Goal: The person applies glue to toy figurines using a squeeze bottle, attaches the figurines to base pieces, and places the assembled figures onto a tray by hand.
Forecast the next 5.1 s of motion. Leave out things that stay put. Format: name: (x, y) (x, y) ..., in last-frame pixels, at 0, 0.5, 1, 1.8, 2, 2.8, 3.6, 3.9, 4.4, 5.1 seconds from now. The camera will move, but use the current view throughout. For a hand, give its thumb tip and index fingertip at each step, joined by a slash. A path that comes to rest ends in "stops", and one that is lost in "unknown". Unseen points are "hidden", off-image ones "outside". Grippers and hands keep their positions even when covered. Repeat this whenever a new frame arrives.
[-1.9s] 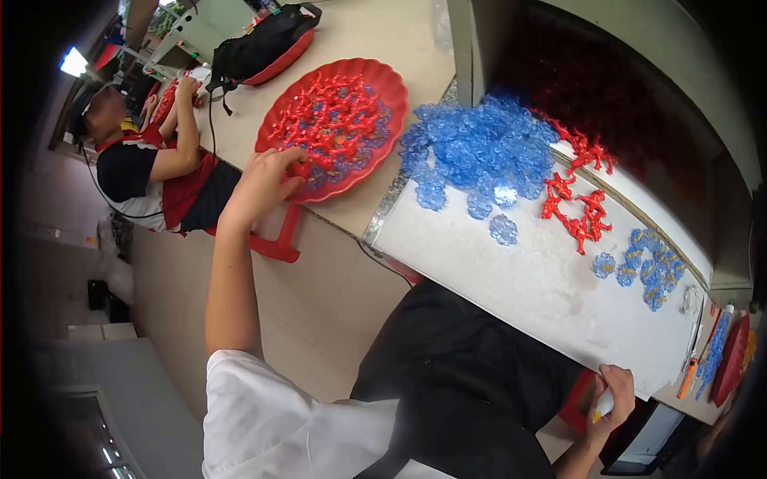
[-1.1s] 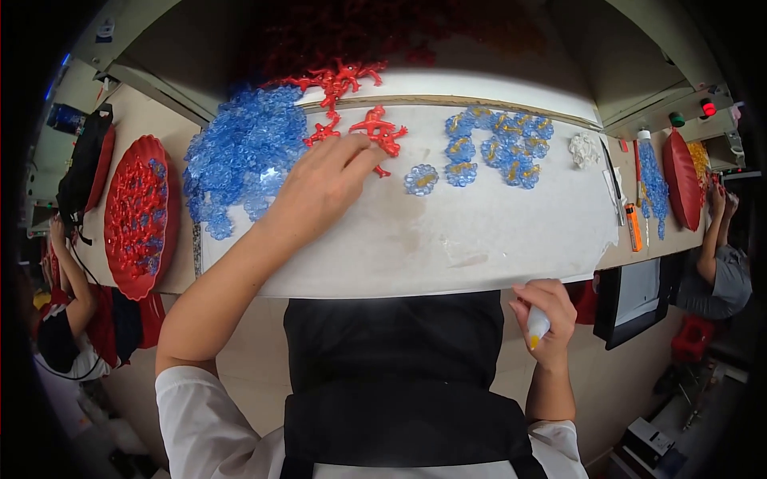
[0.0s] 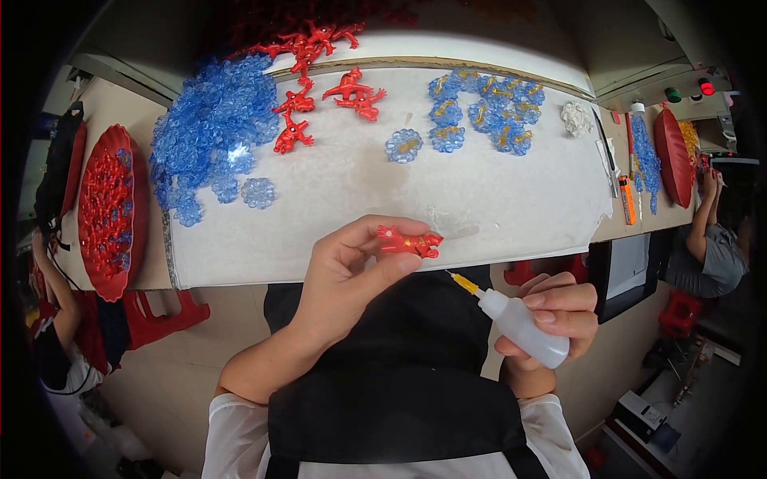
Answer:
white squeeze glue bottle with yellow nozzle: (523, 327) (509, 321) (523, 321) (575, 198) (549, 160) (537, 267) (526, 299) (523, 307) (521, 316) (518, 304)
red toy figurine: (410, 243) (415, 249) (420, 252) (387, 237) (391, 239) (427, 269) (440, 285) (441, 288) (446, 288) (450, 265)
translucent blue base with gold piece: (516, 140) (516, 140) (516, 140) (516, 140) (516, 140) (494, 280) (475, 310) (470, 316) (469, 320) (466, 301)
left hand: (415, 261)/(420, 229) (422, 267)/(424, 233) (418, 262)/(427, 237) (372, 234)/(398, 224) (380, 238)/(403, 227) (414, 270)/(432, 252) (442, 295)/(456, 278) (444, 291)/(459, 283) (452, 296)/(462, 286) (452, 294)/(466, 266)
right hand: (480, 345)/(537, 316) (466, 332)/(520, 310) (480, 342)/(533, 311) (557, 207)/(572, 182) (535, 161)/(544, 140) (498, 289)/(508, 259) (478, 319)/(478, 294) (476, 323)/(472, 303) (479, 322)/(471, 304) (479, 296)/(469, 284)

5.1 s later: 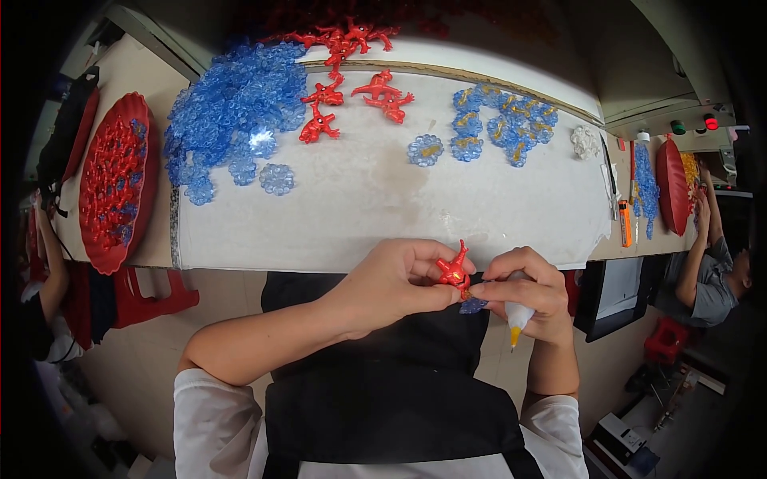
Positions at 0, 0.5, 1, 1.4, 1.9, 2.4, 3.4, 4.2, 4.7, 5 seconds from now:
white squeeze glue bottle with yellow nozzle: (519, 311) (526, 304) (560, 273) (568, 276) (565, 269) (560, 275) (561, 286) (542, 277) (563, 299) (535, 339)
red toy figurine: (454, 271) (468, 265) (84, 253) (96, 239) (112, 233) hidden hidden hidden hidden hidden
red toy figurine: (391, 105) (391, 105) (391, 105) (391, 105) (391, 105) (391, 105) (391, 105) (387, 105) (418, 248) (429, 266)
translucent blue base with gold piece: (472, 304) (477, 300) (100, 232) hidden hidden hidden hidden hidden hidden hidden
left hand: (457, 298)/(471, 272) (466, 293)/(480, 270) (95, 258)/(88, 241) (95, 254)/(92, 239) (110, 242)/(107, 226) (97, 242)/(94, 223) (132, 216)/(122, 150) (387, 115)/(399, 98) (421, 262)/(428, 236) (431, 284)/(442, 258)
right hand: (481, 302)/(474, 288) (489, 300)/(491, 283) (535, 257)/(542, 241) (542, 259)/(552, 241) (542, 256)/(547, 237) (537, 263)/(543, 247) (529, 271)/(540, 254) (520, 279)/(544, 247) (542, 315)/(571, 280) (502, 368)/(554, 329)

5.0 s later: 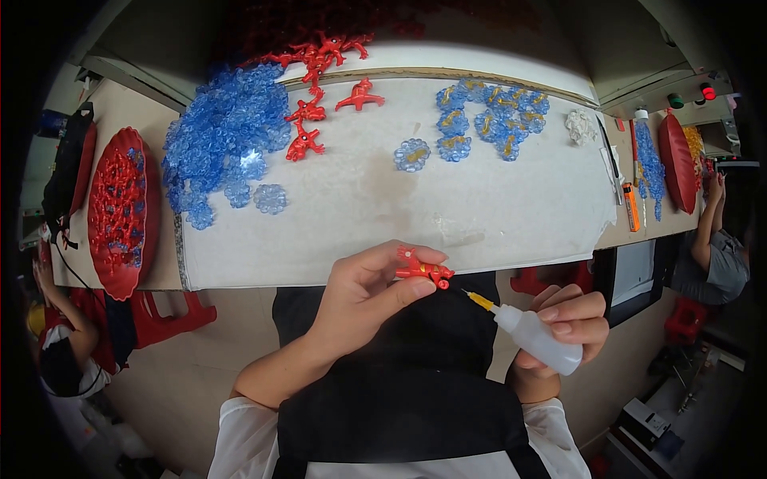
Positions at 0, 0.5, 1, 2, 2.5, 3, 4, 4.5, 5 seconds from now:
white squeeze glue bottle with yellow nozzle: (536, 338) (513, 338) (521, 336) (522, 166) (547, 295) (536, 302) (526, 317) (507, 319) (544, 285)
red toy figurine: (424, 271) (426, 272) (426, 268) (389, 239) (443, 277) (448, 285) (456, 277) (446, 270) (156, 253)
translucent blue base with gold piece: (508, 146) (508, 146) (508, 146) (513, 137) (491, 302) (479, 306) (471, 312) (450, 306) (158, 261)
left hand: (427, 288)/(438, 261) (433, 288)/(439, 259) (427, 279)/(437, 258) (377, 241)/(396, 224) (440, 287)/(454, 267) (450, 296)/(465, 275) (459, 297)/(472, 277) (446, 298)/(461, 269) (157, 284)/(140, 259)
right hand: (503, 369)/(555, 327) (478, 361)/(526, 332) (481, 363)/(533, 328) (514, 170)/(517, 138) (498, 301)/(497, 284) (487, 304)/(486, 289) (489, 312)/(479, 296) (488, 302)/(471, 289) (511, 263)/(514, 245)

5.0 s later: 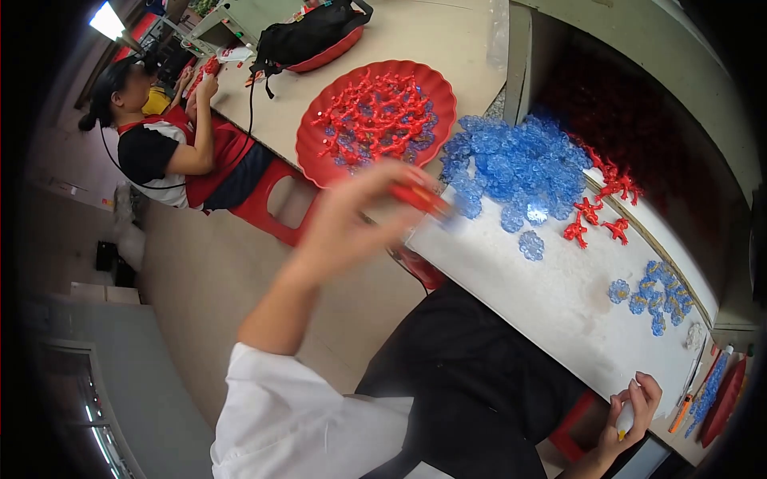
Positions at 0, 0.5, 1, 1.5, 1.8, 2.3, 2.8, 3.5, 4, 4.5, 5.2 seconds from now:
white squeeze glue bottle with yellow nozzle: (624, 418) (620, 412) (611, 411) (615, 421) (607, 407) (637, 417) (605, 429) (608, 432) (602, 426) (662, 351) (606, 427)
red toy figurine: (417, 195) (322, 155) hidden hidden hidden hidden hidden hidden hidden hidden hidden
red toy figurine: (575, 232) (575, 232) (575, 232) (574, 230) (571, 245) (593, 336) (587, 353) (588, 352) (588, 354) stops
translucent blue base with gold piece: (658, 323) (658, 323) (658, 323) (658, 323) (658, 323) (658, 323) (658, 323) (658, 323) (658, 323) (658, 323) (606, 406)
left hand: (415, 222)/(424, 192) (314, 165)/(322, 148) (330, 144)/(346, 118) (566, 237)/(581, 222) (578, 260)/(587, 229) (590, 345)/(601, 332) (583, 366)/(594, 347) (586, 361)/(593, 345) (586, 356)/(593, 347) unknown
right hand: (616, 394)/(629, 383) (610, 392)/(621, 379) (595, 388)/(613, 376) (599, 401)/(620, 387) (598, 402)/(628, 385) (617, 420)/(645, 407) (575, 433)/(615, 426) (577, 432)/(619, 429) (575, 425)/(613, 424) (653, 346)/(666, 333) (595, 412)/(614, 399)

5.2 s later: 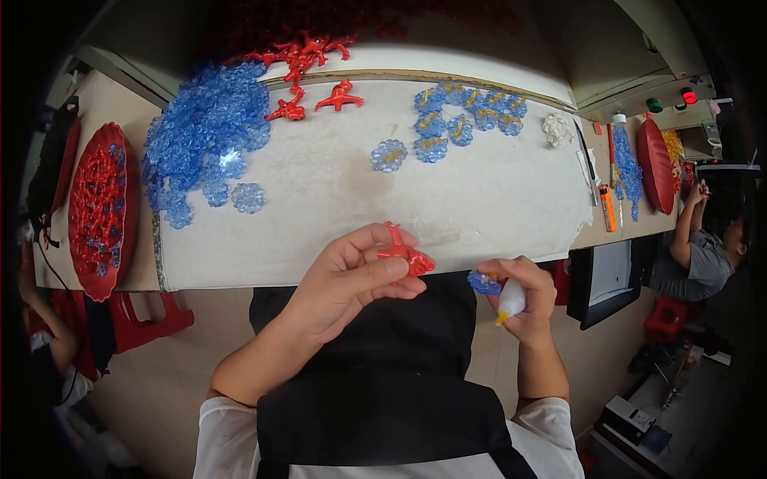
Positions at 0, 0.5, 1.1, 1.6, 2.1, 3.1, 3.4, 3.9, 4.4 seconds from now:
white squeeze glue bottle with yellow nozzle: (512, 298) (512, 317) (502, 317) (500, 327) (501, 317) (504, 292) (499, 278) (511, 278) (489, 299)
red toy figurine: (406, 255) (423, 278) (425, 280) (427, 286) (433, 275) (202, 250) (87, 279) (95, 256) hidden
translucent blue base with gold piece: (484, 283) (456, 305) (448, 309) (445, 318) (447, 308) (200, 267) (100, 274) hidden hidden
left hand: (399, 260)/(412, 242) (422, 288)/(434, 267) (427, 288)/(437, 271) (429, 293)/(438, 279) (437, 298)/(448, 264) (218, 274)/(198, 234) (92, 291)/(88, 272) (93, 273)/(91, 252) (253, 138)/(265, 116)
right hand: (485, 288)/(492, 266) (463, 309)/(466, 291) (461, 307)/(455, 293) (465, 322)/(455, 303) (467, 307)/(460, 290) (476, 266)/(475, 250) (470, 253)/(467, 239) (478, 257)/(477, 241) (453, 284)/(460, 262)

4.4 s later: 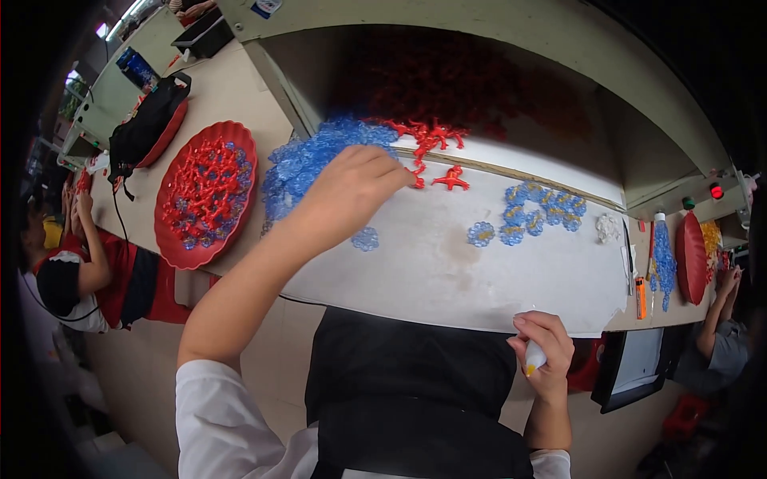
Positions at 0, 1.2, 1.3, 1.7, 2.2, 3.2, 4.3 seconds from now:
white squeeze glue bottle with yellow nozzle: (535, 356) (570, 361) (560, 369) (544, 374) (551, 375) (502, 260) (554, 355)
red toy figurine: (416, 178) (474, 313) (476, 311) (479, 316) (479, 315) (386, 257) (484, 326)
translucent blue base with gold piece: (481, 234) (481, 234) (481, 234) (481, 234) (481, 234) (485, 243) (519, 350)
left hand: (384, 192)/(399, 178) (475, 323)/(485, 307) (475, 324)/(484, 304) (480, 328)/(491, 308) (478, 326)/(489, 307) (377, 262)/(388, 245) (483, 327)/(497, 317)
right hand: (508, 341)/(519, 323) (546, 383)/(581, 355) (530, 388)/(572, 362) (510, 395)/(554, 367) (517, 396)/(560, 369) (508, 265)/(498, 244) (520, 350)/(525, 340)

